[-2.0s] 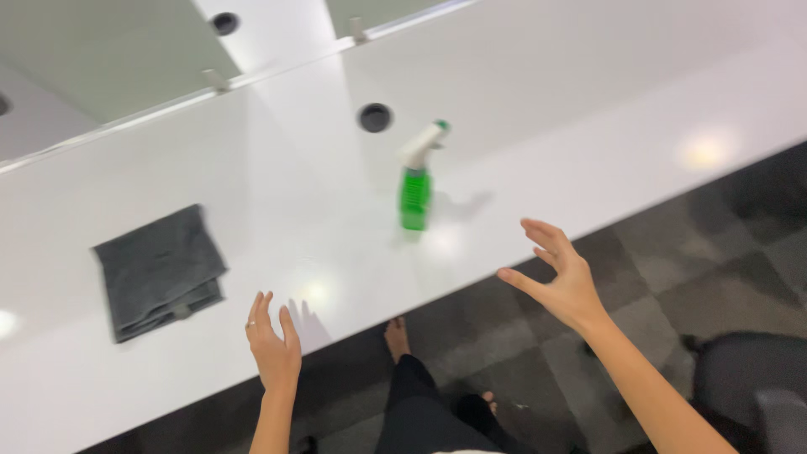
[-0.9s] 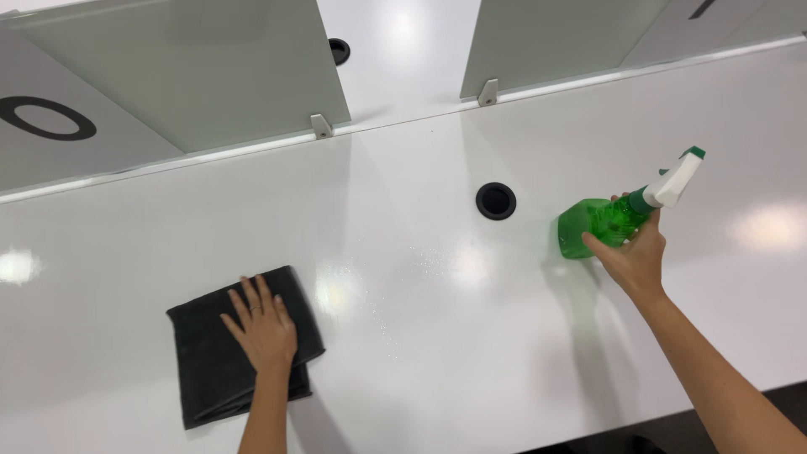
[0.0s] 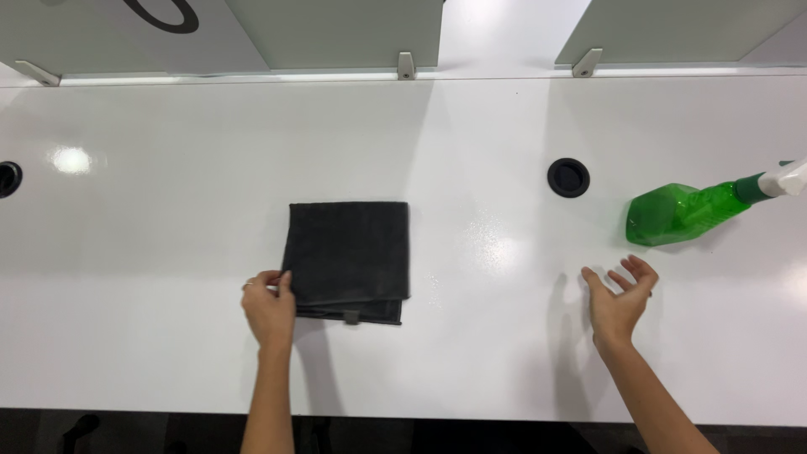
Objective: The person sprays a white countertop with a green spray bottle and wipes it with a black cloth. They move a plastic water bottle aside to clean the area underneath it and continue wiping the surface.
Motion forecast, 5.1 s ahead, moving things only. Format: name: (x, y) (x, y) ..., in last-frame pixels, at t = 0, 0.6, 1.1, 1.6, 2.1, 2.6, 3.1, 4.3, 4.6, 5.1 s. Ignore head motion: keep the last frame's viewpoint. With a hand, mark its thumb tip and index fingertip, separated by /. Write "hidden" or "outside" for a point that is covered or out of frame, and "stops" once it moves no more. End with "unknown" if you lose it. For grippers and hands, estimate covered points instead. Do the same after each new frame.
folded black cloth: (347, 261) (334, 227) (409, 118) (424, 120) (444, 162) (436, 95) (451, 213) (431, 82) (452, 166) (454, 175)
left hand: (285, 277)/(278, 280) (372, 218)/(362, 189) (444, 102)/(426, 79) (460, 121)/(444, 93) (481, 164)/(465, 135) (471, 83)/(453, 58) (482, 218)/(470, 188) (461, 73)/(448, 46) (483, 174)/(474, 144) (487, 176)/(474, 147)
right hand: (584, 273)/(631, 260) (553, 159)/(564, 139) (549, 148)/(559, 128) (543, 141)/(555, 123) (541, 142)/(553, 124) (535, 144)/(547, 124) (535, 139)/(548, 123) (523, 139)/(540, 117) (529, 137)/(538, 114) (527, 134)/(537, 114)

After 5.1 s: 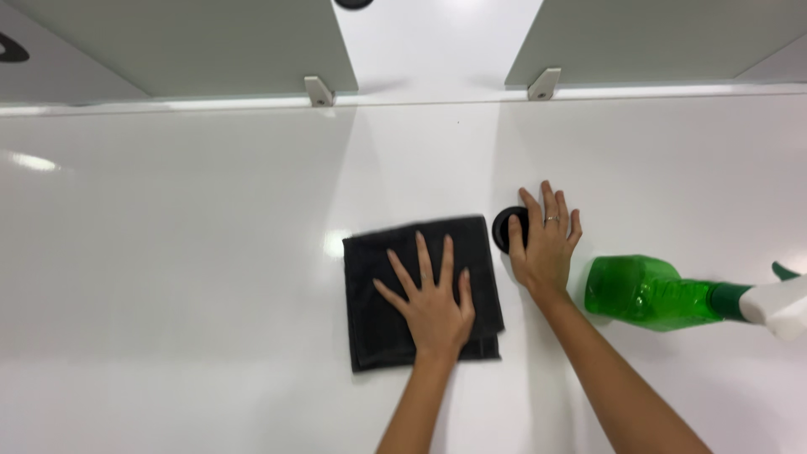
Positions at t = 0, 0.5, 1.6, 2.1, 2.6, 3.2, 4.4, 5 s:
folded black cloth: (421, 294) (401, 151) (444, 401) (421, 257) (436, 392) (347, 415) (426, 444) (408, 273)
left hand: (465, 274)/(448, 239) (451, 128)/(424, 96) (498, 389)/(479, 347) (470, 239)/(445, 205) (487, 385)/(471, 345) (387, 408)/(377, 370) (479, 433)/(463, 394) (455, 261)/(447, 231)
right hand: (513, 219)/(524, 193) (515, 224)/(524, 199) (545, 339)/(537, 314) (557, 393)/(543, 369) (549, 380)/(536, 356) (549, 387)/(538, 365) (546, 377)/(532, 361) (525, 376)/(524, 357)

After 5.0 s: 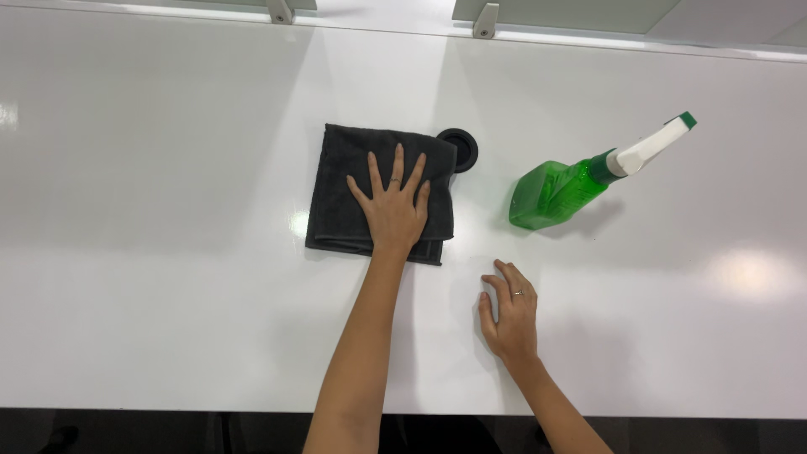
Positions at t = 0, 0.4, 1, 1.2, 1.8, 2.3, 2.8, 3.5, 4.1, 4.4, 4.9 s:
green spray bottle: (574, 187) (574, 187) (574, 187) (574, 187) (574, 187) (574, 187) (574, 187) (574, 187) (662, 272) (681, 298) (622, 331)
folded black cloth: (382, 193) (375, 332) (361, 303) (367, 240) (389, 97) (378, 239) (362, 109) (377, 253) (377, 242) (380, 238) (383, 237)
left hand: (428, 183)/(423, 154) (421, 338)/(418, 303) (407, 292)/(398, 258) (415, 230)/(407, 196) (438, 85)/(421, 51) (426, 239)/(415, 204) (410, 110)/(398, 72) (422, 256)/(411, 217) (423, 239)/(408, 200) stops
right hand: (485, 294)/(486, 278) (494, 290)/(494, 274) (484, 239)/(478, 218) (497, 200)/(496, 171) (497, 214)/(501, 193) (499, 205)/(502, 186) (501, 205)/(503, 185) (553, 317)/(606, 303) (617, 216)/(705, 187) (638, 235)/(671, 216) (578, 269)/(577, 253)

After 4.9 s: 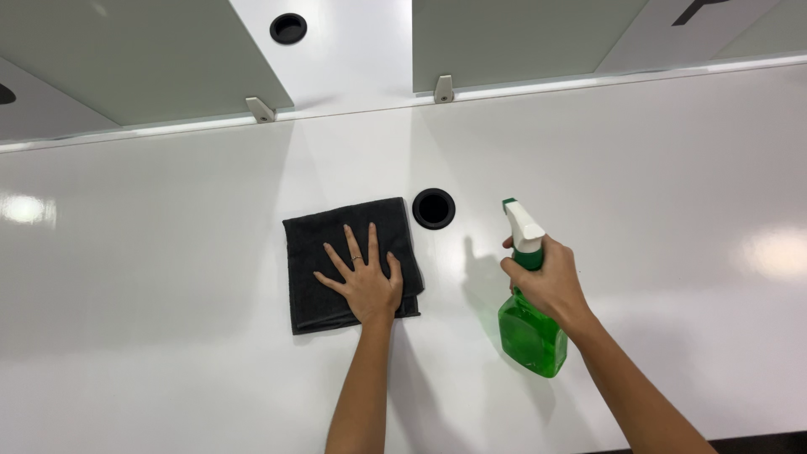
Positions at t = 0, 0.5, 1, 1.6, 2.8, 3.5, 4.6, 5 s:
green spray bottle: (531, 305) (568, 427) outside outside (687, 224) (602, 214) stops
folded black cloth: (352, 265) (346, 264) (342, 267) (340, 265) (368, 297) (368, 285) (411, 352) (298, 325)
left hand: (389, 257)/(370, 225) (387, 255)/(369, 223) (384, 256)/(366, 227) (382, 255)/(365, 226) (412, 293)/(395, 264) (416, 274)/(399, 244) (456, 357)/(443, 325) (331, 312)/(320, 287)
right hand: (508, 263)/(509, 250) (538, 376)/(533, 356) (589, 443)/(587, 406) outside (680, 199)/(717, 177) (557, 289)/(553, 277) (534, 259)/(524, 244) (536, 263)/(530, 247)

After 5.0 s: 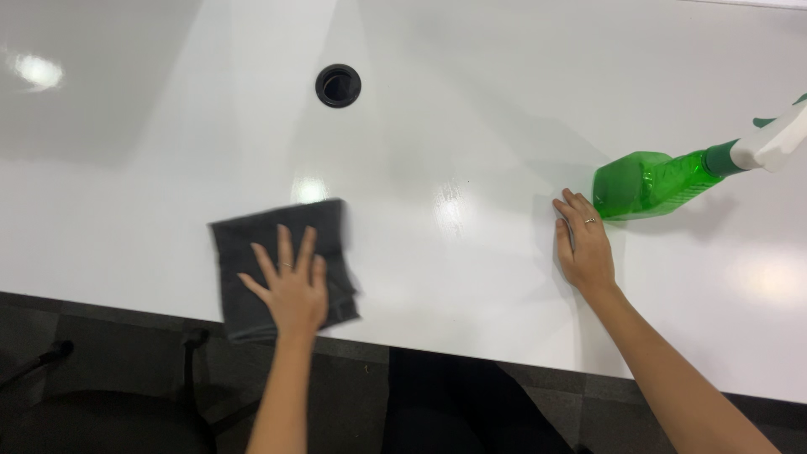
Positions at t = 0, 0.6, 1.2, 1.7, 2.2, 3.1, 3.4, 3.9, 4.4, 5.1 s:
folded black cloth: (284, 270) (389, 296) (430, 202) (437, 73) (302, 74) (460, 160) (462, 142) (454, 50) (463, 232) (438, 55)
left hand: (322, 258)/(311, 228) (439, 293)/(426, 261) (488, 194)/(470, 156) (489, 57)/(476, 21) (342, 61)/(329, 27) (518, 162)/(503, 127) (514, 134)/(504, 95) (502, 28)/outside (502, 222)/(494, 186) (480, 28)/outside
right hand: (560, 223)/(556, 204) (558, 211)/(552, 191) (550, 141)/(541, 136) (581, 146)/(571, 140) (604, 135)/(592, 132) (586, 117)/(576, 113) (584, 118)/(576, 112) (583, 120)/(574, 114) (580, 109)/(570, 105) (572, 115)/(563, 108)

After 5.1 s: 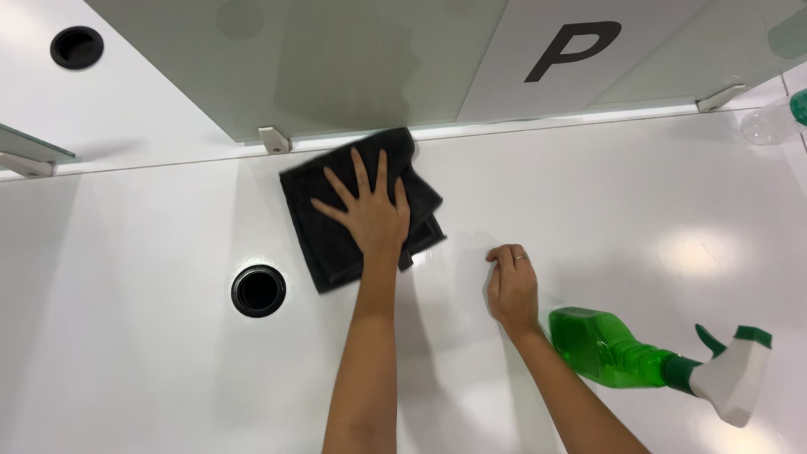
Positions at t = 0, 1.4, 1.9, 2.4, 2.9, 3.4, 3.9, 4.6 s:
folded black cloth: (359, 209) outside outside (418, 330) (401, 363) (202, 403) (335, 453) (346, 313)
left hand: (400, 182)/(382, 152) outside/(293, 435) (365, 434)/(338, 403) (461, 321)/(457, 287) (439, 354)/(433, 319) (240, 371)/(220, 338) (382, 433)/(364, 395) (389, 296)/(376, 264)
right hand: (503, 265)/(493, 259) (564, 424)/(556, 402) (549, 428)/(544, 405) (566, 415)/(564, 391) (550, 406)/(547, 383) (572, 407)/(568, 385) (580, 411)/(576, 391) (567, 293)/(677, 241)

